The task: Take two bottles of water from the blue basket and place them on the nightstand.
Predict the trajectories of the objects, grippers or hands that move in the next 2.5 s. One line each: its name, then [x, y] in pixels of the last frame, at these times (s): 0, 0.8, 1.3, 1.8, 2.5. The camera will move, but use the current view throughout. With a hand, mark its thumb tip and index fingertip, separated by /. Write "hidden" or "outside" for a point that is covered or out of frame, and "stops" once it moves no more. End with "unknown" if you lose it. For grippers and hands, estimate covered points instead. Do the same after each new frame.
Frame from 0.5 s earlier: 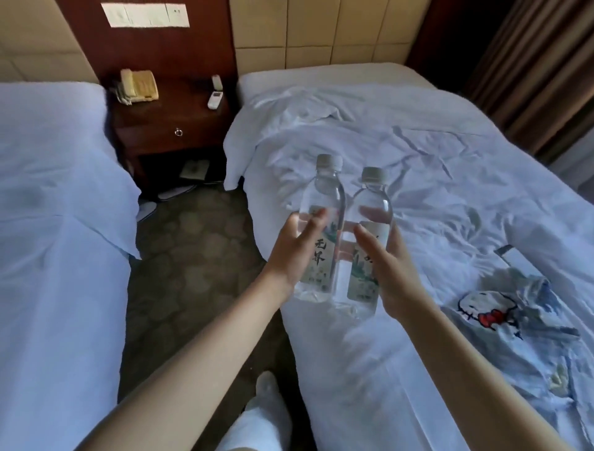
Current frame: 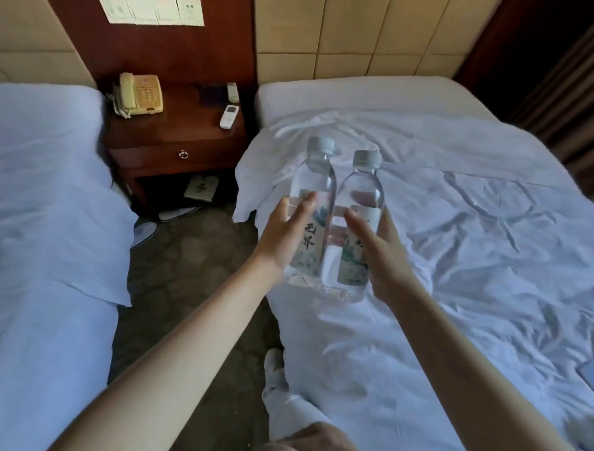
clear water bottle with white cap: [310, 216] [194, 54] [175, 36] [170, 59] [172, 70]
clear water bottle with white cap: [354, 229] [216, 48] [195, 34] [186, 61] [188, 72]
left hand: [319, 189]/[313, 199] [195, 40]/[197, 47] [183, 32]/[175, 30] [176, 61]/[167, 53] [177, 74]/[175, 66]
right hand: [344, 213]/[349, 199] [201, 31]/[212, 41] [184, 32]/[192, 29] [178, 63]/[187, 56] [185, 76]/[190, 68]

